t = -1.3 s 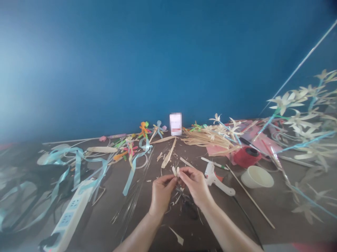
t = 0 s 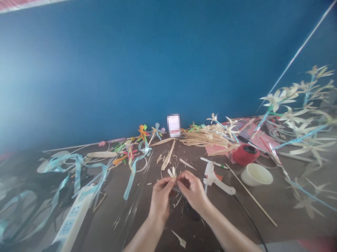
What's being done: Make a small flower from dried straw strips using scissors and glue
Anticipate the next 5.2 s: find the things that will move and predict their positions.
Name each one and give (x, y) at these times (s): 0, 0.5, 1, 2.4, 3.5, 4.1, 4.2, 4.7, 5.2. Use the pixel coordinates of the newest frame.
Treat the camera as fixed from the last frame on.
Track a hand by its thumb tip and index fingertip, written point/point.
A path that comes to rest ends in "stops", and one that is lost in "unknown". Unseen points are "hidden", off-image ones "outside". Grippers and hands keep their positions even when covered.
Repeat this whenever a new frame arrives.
small straw flower: (172, 174) (173, 176) (171, 173) (180, 173) (179, 173) stops
white hot glue gun: (211, 176) (211, 176) (211, 176) (230, 173) (211, 187) stops
left hand: (175, 180)/(174, 181) (177, 183)/(180, 181) (176, 180)/(178, 177) (184, 178)/(187, 180) (182, 178)/(186, 181) (181, 179)/(184, 182) stops
right hand: (179, 181)/(178, 183) (179, 181)/(179, 185) (198, 181)/(194, 175) (225, 175)/(224, 180) (210, 191)/(206, 198) (208, 193)/(204, 199) (208, 193)/(204, 200) (210, 194)/(205, 202) (210, 192)/(204, 199)

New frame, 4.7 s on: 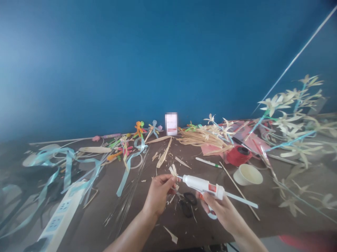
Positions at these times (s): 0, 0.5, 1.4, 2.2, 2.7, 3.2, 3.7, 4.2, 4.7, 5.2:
white hot glue gun: (204, 187) (204, 186) (201, 199) (204, 203) (204, 203) (208, 172) (203, 172) stops
left hand: (176, 177)/(180, 181) (177, 177)/(180, 181) (176, 179)/(178, 184) (176, 178)/(178, 184) (177, 180)/(179, 186) (174, 176)/(176, 180) (175, 176)/(178, 181) (174, 178)/(177, 180) (172, 179)/(176, 180) (173, 183)/(175, 188)
right hand: (204, 192)/(198, 200) (204, 190)/(197, 197) (199, 204)/(200, 197) (203, 203)/(202, 200) (203, 203)/(202, 200) (212, 182)/(212, 176) (208, 178)/(208, 166) (179, 180)/(178, 181) (176, 181)/(174, 182) (175, 184)/(177, 184)

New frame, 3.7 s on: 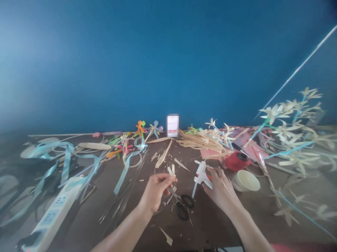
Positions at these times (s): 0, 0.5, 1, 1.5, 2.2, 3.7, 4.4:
small straw flower: (172, 172) (170, 172) (168, 174) (170, 177) (168, 181) (167, 187) (170, 196)
left hand: (175, 177)/(177, 181) (173, 178)/(176, 181) (172, 179)/(175, 180) (172, 184)/(174, 188) (171, 188)/(171, 187) (170, 192)/(169, 193) (173, 197)/(173, 201)
right hand: (206, 181)/(206, 170) (178, 181)/(177, 181) (175, 182)/(173, 182) (174, 184)/(176, 184) (172, 190)/(174, 188) (172, 195)/(172, 184) (175, 186)/(176, 193)

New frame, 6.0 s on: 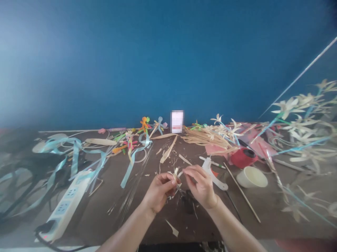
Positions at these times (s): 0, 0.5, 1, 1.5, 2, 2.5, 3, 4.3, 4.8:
small straw flower: (175, 174) (182, 192) (171, 176) (171, 176) (173, 174) (173, 173) (176, 173) (177, 177) (175, 176)
pale straw petal: (180, 174) (188, 183) (183, 180) (179, 181) (181, 174) (181, 171) (181, 171) (179, 174) (178, 173)
left hand: (177, 181)/(175, 182) (186, 193)/(188, 194) (175, 182)/(175, 181) (175, 181)/(175, 181) (176, 180)/(174, 181) (175, 179)/(173, 179) (178, 180)/(178, 179) (180, 184)/(178, 188) (180, 182)/(179, 186)
right hand: (187, 176)/(182, 172) (193, 175)/(190, 172) (188, 178)/(186, 177) (183, 184)/(181, 184) (182, 179)/(182, 181) (181, 177)/(181, 179) (181, 177)/(180, 180) (182, 178)/(182, 183) (183, 181)/(182, 181)

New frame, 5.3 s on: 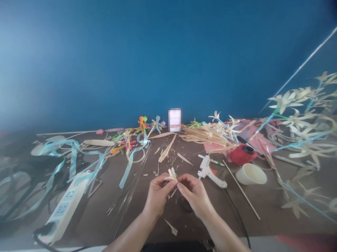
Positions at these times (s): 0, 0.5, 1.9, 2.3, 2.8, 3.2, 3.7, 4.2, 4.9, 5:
small straw flower: (172, 175) (176, 173) (162, 167) (164, 167) (164, 168) (164, 168) (165, 169) stops
white hot glue gun: (207, 169) (207, 169) (208, 169) (198, 184) (196, 185) (197, 185) (194, 201) (189, 209) (192, 212) (192, 212)
left hand: (176, 181)/(175, 184) (179, 180)/(179, 183) (165, 173)/(163, 175) (167, 174)/(166, 178) (167, 175)/(167, 178) (167, 175)/(167, 178) (166, 176)/(166, 180) (167, 176)/(165, 181) stops
right hand: (178, 182)/(177, 184) (180, 180)/(181, 184) (212, 178)/(208, 170) (203, 193)/(190, 193) (202, 192)/(190, 195) (203, 194)/(190, 192) (198, 214)/(191, 193) (200, 216)/(188, 199) (205, 217)/(191, 199) (205, 217)/(190, 200)

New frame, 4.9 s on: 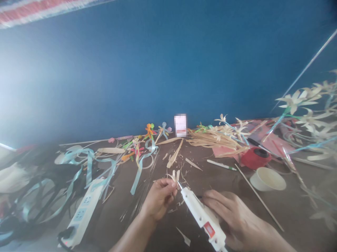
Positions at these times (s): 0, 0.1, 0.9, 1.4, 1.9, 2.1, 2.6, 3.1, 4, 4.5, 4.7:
small straw flower: (175, 176) (175, 176) (177, 178) (173, 173) (178, 173) (181, 173) (183, 177) (185, 178) (185, 196) stops
white hot glue gun: (203, 218) (203, 218) (206, 222) (216, 198) (220, 173) stops
left hand: (176, 183)/(175, 188) (177, 184)/(175, 189) (179, 186)/(176, 192) (175, 180)/(174, 184) (181, 180)/(180, 183) (184, 180)/(183, 183) (186, 183)/(186, 187) (187, 187)/(192, 194) (188, 200)/(190, 198) (188, 199)/(191, 198) (188, 197)/(191, 197)
right hand: (218, 225)/(201, 205) (218, 224)/(201, 206) (222, 229)/(206, 209) (225, 208)/(219, 194) (223, 179)/(220, 170) (202, 186)/(199, 181) (189, 184)/(188, 186) (191, 185)/(192, 188) (189, 195)/(192, 193) (190, 195)/(194, 193) (190, 193)/(195, 192)

